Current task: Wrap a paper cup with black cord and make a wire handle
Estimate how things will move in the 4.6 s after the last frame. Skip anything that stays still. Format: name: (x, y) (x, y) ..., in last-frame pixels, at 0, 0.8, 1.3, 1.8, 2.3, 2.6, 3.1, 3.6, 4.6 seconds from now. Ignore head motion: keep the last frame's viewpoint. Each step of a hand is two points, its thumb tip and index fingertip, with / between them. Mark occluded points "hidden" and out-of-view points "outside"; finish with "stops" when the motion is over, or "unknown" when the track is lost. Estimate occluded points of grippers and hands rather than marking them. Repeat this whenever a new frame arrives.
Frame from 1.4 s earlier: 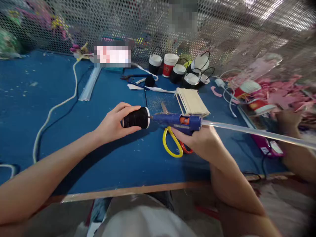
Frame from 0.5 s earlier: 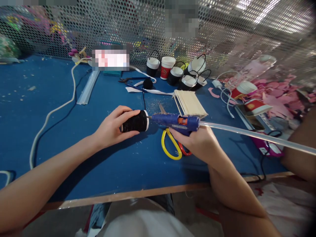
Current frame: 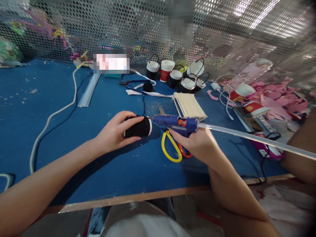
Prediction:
paper cup wrapped in black cord: (138, 127) (135, 123) (133, 123) (133, 122) (136, 125) (143, 136) (145, 139) stops
blue hot glue gun: (178, 124) (178, 127) (177, 129) (197, 98) (188, 102) (193, 107) stops
black cord: (144, 103) (144, 103) (144, 103) (144, 103) (144, 103) (144, 103) (145, 110) (154, 107) (152, 108)
left hand: (139, 137)/(144, 119) (139, 133)/(139, 113) (138, 128)/(135, 113) (137, 128)/(135, 112) (140, 134)/(139, 113) (144, 149)/(148, 123) (145, 153)/(147, 129) (144, 144)/(143, 126) (144, 147)/(143, 128)
right hand: (173, 130)/(173, 130) (174, 132)/(172, 131) (175, 135)/(168, 135) (190, 105)/(195, 111) (189, 103)/(193, 103) (158, 109)/(144, 125) (155, 119)/(146, 126) (156, 121)/(159, 125) (155, 121)/(161, 127)

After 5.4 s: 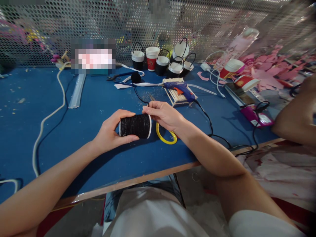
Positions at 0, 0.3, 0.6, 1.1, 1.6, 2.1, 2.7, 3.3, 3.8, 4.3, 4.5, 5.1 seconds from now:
paper cup wrapped in black cord: (136, 126) (136, 126) (136, 126) (134, 120) (131, 119) (136, 128) (140, 133) (131, 119) (130, 118) (124, 114) stops
blue hot glue gun: (180, 88) (180, 88) (180, 88) (180, 88) (180, 88) (180, 88) (180, 88) (179, 87) (178, 80) (170, 99) (169, 107) (167, 110)
black cord: (140, 97) (139, 97) (139, 98) (134, 98) (132, 97) (134, 101) (134, 100) (130, 92) stops
left hand: (138, 138)/(135, 116) (137, 137)/(134, 116) (138, 137)/(135, 116) (136, 131)/(134, 112) (135, 126)/(132, 109) (139, 133)/(138, 118) (141, 140)/(143, 121) (134, 126)/(133, 109) (133, 125)/(132, 108) (127, 117)/(126, 105) stops
right hand: (143, 108)/(150, 112) (143, 108)/(150, 112) (143, 108)/(150, 113) (146, 101)/(147, 118) (139, 115)/(143, 116) (150, 97)/(135, 107) (141, 101)/(133, 115) (182, 95)/(184, 94) (180, 93)/(181, 85) (159, 111)/(161, 113) (158, 116)/(160, 116) (159, 118)/(162, 117)

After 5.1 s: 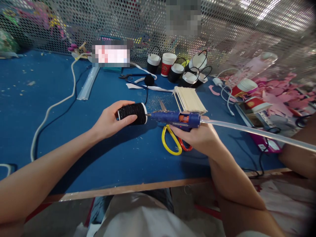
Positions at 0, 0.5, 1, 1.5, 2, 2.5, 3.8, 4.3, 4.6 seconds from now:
paper cup wrapped in black cord: (132, 114) (134, 114) (136, 115) (138, 117) (140, 119) (139, 117) (134, 114) (137, 116) (138, 117)
left hand: (136, 117)/(135, 105) (136, 121)/(136, 104) (137, 125)/(140, 106) (138, 127)/(143, 110) (139, 131)/(146, 116) (139, 128)/(144, 110) (136, 118)/(135, 104) (139, 124)/(138, 106) (140, 127)/(142, 109)
right hand: (170, 126)/(172, 126) (172, 126)/(176, 126) (173, 124)/(176, 125) (175, 121)/(175, 124) (174, 120)/(173, 122) (175, 122)/(174, 123) (174, 128)/(178, 129) (174, 125)/(179, 126) (174, 123)/(177, 126)

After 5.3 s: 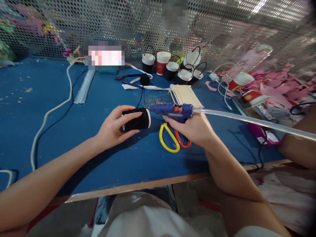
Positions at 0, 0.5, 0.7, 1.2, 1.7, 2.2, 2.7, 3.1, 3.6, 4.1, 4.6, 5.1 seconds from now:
paper cup wrapped in black cord: (137, 119) (134, 117) (131, 115) (134, 117) (140, 124) (139, 126) (138, 131) (141, 135) (142, 134) (142, 131) (141, 131) (137, 120)
blue hot glue gun: (174, 111) (187, 87) (186, 89) (185, 93) (188, 96) stops
black cord: (141, 96) (141, 96) (141, 96) (141, 96) (143, 96) (158, 99) (160, 105) (157, 105) (154, 102) (152, 101) (151, 98) (148, 95)
left hand: (137, 130)/(141, 115) (136, 125)/(135, 107) (135, 123)/(133, 105) (135, 126)/(138, 111) (138, 133)/(146, 122) (140, 134)/(140, 115) (141, 134)/(140, 123) (143, 140)/(144, 126) (142, 142)/(145, 123) (142, 142)/(146, 121) (143, 142)/(145, 120) (139, 132)/(139, 111)
right hand: (167, 119)/(170, 118) (182, 97)/(184, 99) (184, 92)/(190, 101) (185, 96)/(193, 95) (141, 104)/(139, 117) (156, 98)/(159, 106) (159, 95)/(163, 103) (154, 97)/(159, 106) (149, 104)/(155, 111) (146, 110)/(152, 115) (144, 111)/(151, 117) (152, 101)/(155, 110)

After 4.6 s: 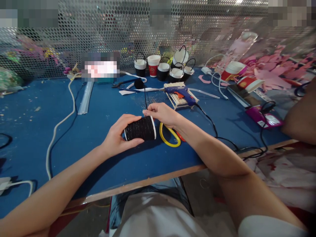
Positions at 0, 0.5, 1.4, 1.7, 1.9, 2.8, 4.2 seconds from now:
paper cup wrapped in black cord: (140, 130) (135, 121) (136, 125) (139, 130) (141, 133) (135, 124) (132, 117)
blue hot glue gun: (182, 93) (182, 93) (182, 93) (182, 93) (182, 93) hidden (170, 110)
black cord: (146, 99) (143, 97) (140, 99) (133, 101) (133, 101) (133, 98) (133, 98)
left hand: (143, 140)/(142, 119) (139, 132)/(135, 112) (142, 133)/(137, 115) (143, 141)/(141, 117) (145, 144)/(146, 120) (142, 133)/(137, 114) (134, 126)/(135, 113)
right hand: (141, 112)/(148, 117) (147, 102)/(152, 110) (151, 104)/(142, 107) (137, 97)/(133, 113) (133, 100)/(133, 117) unknown

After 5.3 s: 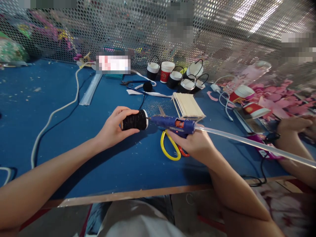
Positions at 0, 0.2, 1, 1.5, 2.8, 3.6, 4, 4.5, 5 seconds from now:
blue hot glue gun: (175, 124) (174, 126) (177, 123) (177, 122) (174, 125) (176, 121) (177, 117) (190, 96) (187, 100)
left hand: (138, 129)/(139, 112) (138, 128)/(137, 111) (137, 131)/(141, 116) (137, 133)/(144, 123) (138, 127)/(136, 111) (139, 134)/(144, 121) (139, 134)/(143, 119) (137, 128)/(136, 110) (139, 132)/(140, 114)
right hand: (169, 131)/(171, 131) (169, 132)/(170, 132) (171, 131)/(172, 131) (171, 128)/(172, 130) (169, 132)/(171, 133) (170, 128)/(169, 124) (170, 125)/(170, 124) (186, 102)/(190, 110) (186, 101)/(192, 102)

